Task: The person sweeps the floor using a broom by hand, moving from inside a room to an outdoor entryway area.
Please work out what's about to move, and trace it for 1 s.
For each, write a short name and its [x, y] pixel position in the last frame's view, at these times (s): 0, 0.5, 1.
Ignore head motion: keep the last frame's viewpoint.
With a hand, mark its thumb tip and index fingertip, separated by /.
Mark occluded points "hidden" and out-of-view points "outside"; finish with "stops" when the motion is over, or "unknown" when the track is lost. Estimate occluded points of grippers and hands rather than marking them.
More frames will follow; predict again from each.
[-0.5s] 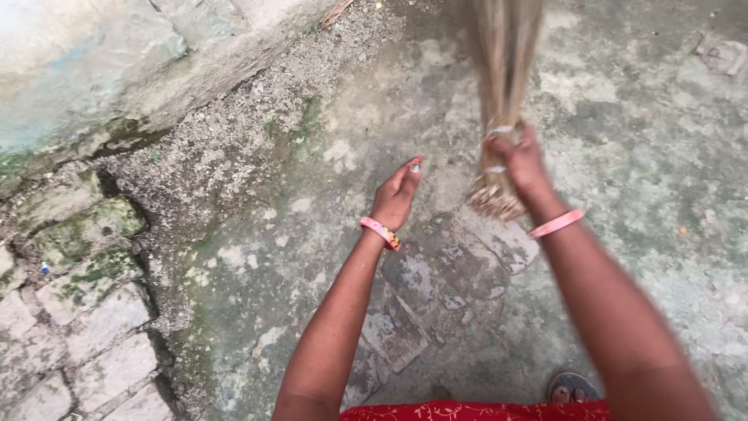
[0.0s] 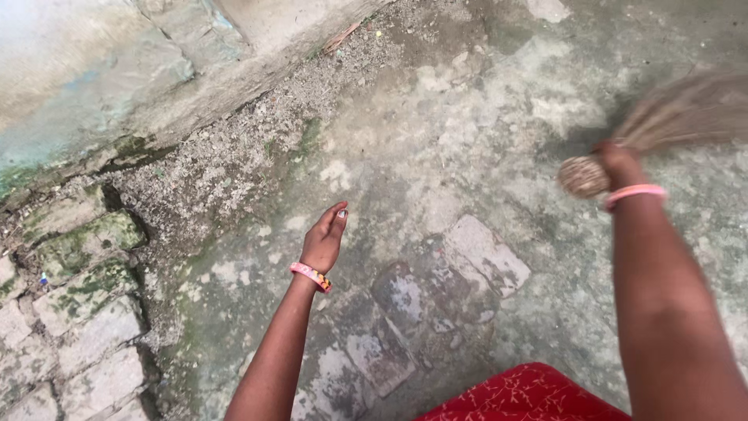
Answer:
straw hand broom: [652, 126] [523, 99] [492, 117]
left hand: [344, 216]/[346, 204] [391, 172]/[384, 158] [380, 210]/[377, 197]
right hand: [590, 153]/[596, 154] [510, 135]/[539, 113] [492, 159]/[507, 135]

